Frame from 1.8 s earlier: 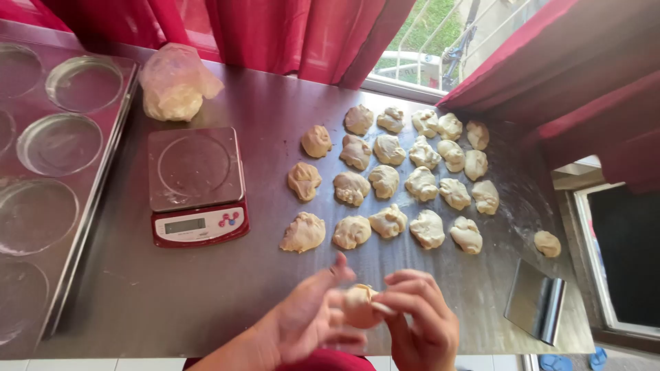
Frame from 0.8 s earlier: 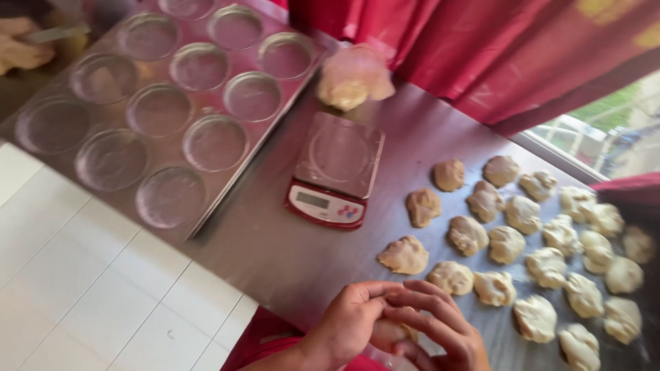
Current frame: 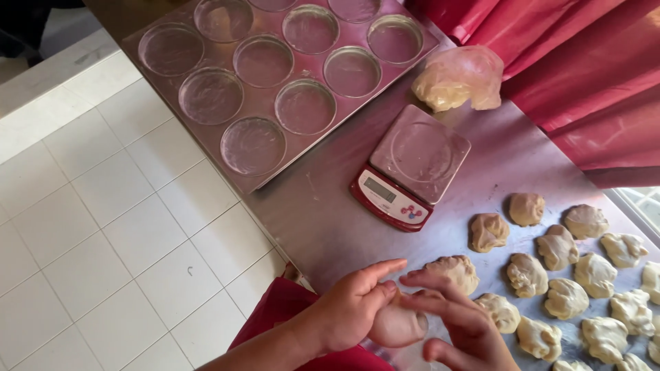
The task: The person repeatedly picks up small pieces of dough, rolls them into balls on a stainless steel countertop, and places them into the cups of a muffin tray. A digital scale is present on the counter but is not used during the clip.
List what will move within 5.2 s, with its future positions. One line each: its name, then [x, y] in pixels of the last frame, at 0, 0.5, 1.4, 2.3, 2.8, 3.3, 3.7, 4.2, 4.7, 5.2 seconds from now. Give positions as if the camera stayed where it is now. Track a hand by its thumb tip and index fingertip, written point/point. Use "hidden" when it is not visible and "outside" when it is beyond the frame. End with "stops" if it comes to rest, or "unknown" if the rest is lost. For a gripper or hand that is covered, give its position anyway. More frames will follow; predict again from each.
smooth dough ball: [397, 324] [415, 336] [485, 367] outside [494, 368] outside outside [485, 355] outside [485, 364]
left hand: [393, 285]/[410, 266] [436, 316]/[425, 251] [368, 260]/[375, 239] [366, 268]/[371, 247] [363, 267]/[369, 248] [363, 270]/[368, 250] [367, 270]/[375, 251] stops
right hand: [415, 348]/[404, 307] [427, 309]/[425, 287] [463, 367]/[500, 353] outside/[472, 364] [466, 351]/[489, 346] [450, 368]/[470, 361] outside [460, 353]/[483, 350] outside [460, 357]/[485, 351]

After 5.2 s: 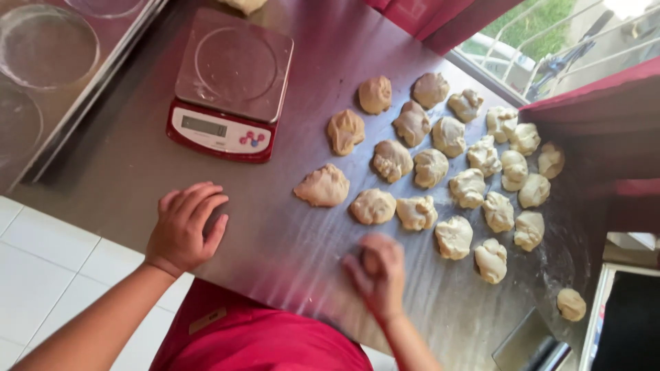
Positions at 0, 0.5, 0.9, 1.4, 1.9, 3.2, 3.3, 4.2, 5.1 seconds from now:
smooth dough ball: [372, 262] [390, 283] [385, 280] [383, 275] [362, 265] [265, 259] [267, 253] [248, 268] outside
left hand: [224, 225]/[223, 206] [222, 224]/[221, 206] [221, 222]/[220, 203] [249, 231]/[242, 204] [365, 247]/[365, 243] [251, 192]/[303, 198] [247, 188]/[304, 200] [244, 210]/[296, 219] outside
right hand: [351, 267]/[368, 250] [372, 279]/[386, 266] [389, 297]/[419, 262] [368, 278]/[383, 260] [394, 292]/[403, 239] [298, 268]/[298, 250] [290, 277]/[306, 237] [275, 271]/[278, 251] [359, 262]/[354, 257]

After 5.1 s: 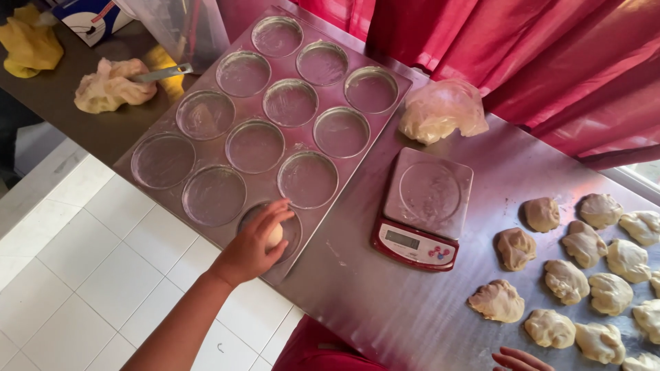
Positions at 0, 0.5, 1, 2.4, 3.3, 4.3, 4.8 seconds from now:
dough piece: [540, 213] [540, 213] [540, 213] [540, 213] [548, 209] outside outside
dough piece: [599, 209] [599, 209] [599, 209] [599, 209] [599, 209] outside outside
left hand: [287, 244]/[293, 214] [273, 276]/[265, 228] [284, 275]/[281, 230] [287, 285]/[286, 269] [554, 241]/[573, 209] outside/[518, 370] outside/[542, 364]
right hand: [503, 365]/[497, 357] [486, 347]/[488, 344] [486, 357]/[487, 353] [533, 315]/[548, 298] [630, 283]/[655, 270] outside outside

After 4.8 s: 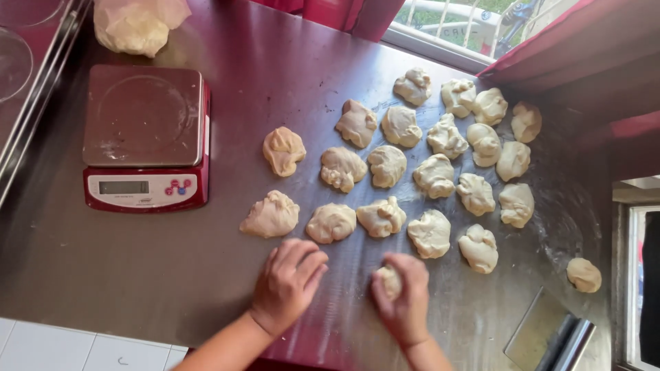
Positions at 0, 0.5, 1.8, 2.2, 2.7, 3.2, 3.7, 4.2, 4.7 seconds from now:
dough piece: [282, 290] [283, 295] [260, 273] [257, 279] [253, 287] [296, 294] [309, 283] [309, 283] hidden
dough piece: [388, 282] [389, 308] [411, 290] [399, 284] [377, 313] [400, 311] [391, 299] stops
dough piece: [331, 223] [331, 223] [331, 223] [331, 223] [331, 223] [331, 223] [331, 223] [336, 222] [276, 50]
dough piece: [381, 216] [381, 216] [381, 216] [381, 216] [381, 216] [381, 216] [381, 216] [377, 220] [332, 56]
left hand: [325, 271]/[322, 259] [303, 315]/[298, 294] [272, 281]/[270, 257] [288, 278]/[284, 266] [269, 314]/[269, 289] [311, 304]/[317, 292] [333, 249]/[350, 211] [335, 239]/[345, 214] [273, 61]/[284, 41]
right hand: [374, 278]/[392, 257] [365, 330]/[376, 318] [394, 296]/[416, 286] [374, 281]/[400, 267] [352, 325]/[373, 303] [378, 304]/[394, 293] [375, 241]/[384, 204] [380, 235]/[380, 211] [327, 77]/[335, 39]

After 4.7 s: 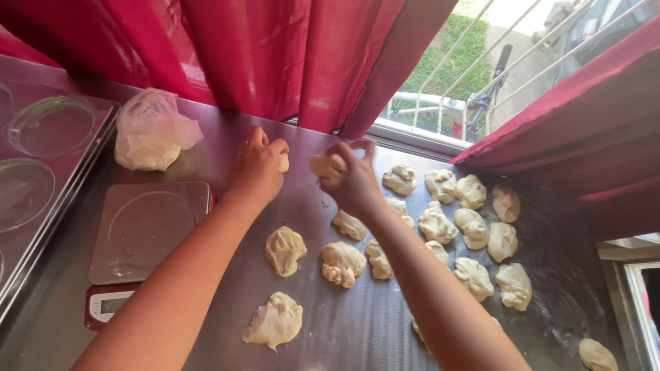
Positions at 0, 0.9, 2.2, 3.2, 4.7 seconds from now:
dough piece: [277, 162] [261, 170] stops
dough piece: [327, 165] [307, 177] stops
dough piece: [273, 319] [286, 319] [245, 212] stops
dough piece: [419, 330] [430, 326] [348, 170] stops
left hand: [275, 171]/[285, 155] [285, 343]/[294, 305] outside/[323, 365] outside outside
right hand: [324, 183]/[330, 153] [418, 341]/[435, 305] outside outside/[317, 327] [397, 309]/[414, 271]

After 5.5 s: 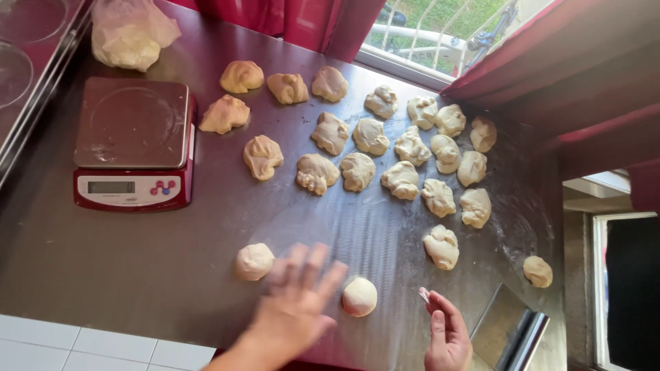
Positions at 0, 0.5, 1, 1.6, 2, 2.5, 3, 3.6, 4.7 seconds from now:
dough piece: [255, 262] [255, 262] [255, 262] [255, 262] [265, 276] [297, 258] [302, 252] [283, 260] [276, 239]
dough piece: [359, 297] [255, 283] [251, 296] [350, 276] [367, 286] [376, 257] [356, 263] [376, 260] [367, 251]
left hand: [331, 325]/[340, 267] [271, 296]/[263, 266] [269, 302]/[258, 274] [335, 306]/[350, 249] [268, 294]/[280, 269] [318, 260]/[319, 243] [314, 259]/[318, 240] [293, 289]/[297, 261] [289, 247]/[284, 223]
right hand: [438, 311]/[435, 295] [320, 344]/[327, 294] [352, 299]/[367, 256] [394, 294]/[406, 265] [355, 290]/[361, 267] [359, 248]/[375, 236] [339, 261]/[351, 249] [363, 267]/[382, 249] [352, 253]/[372, 238]

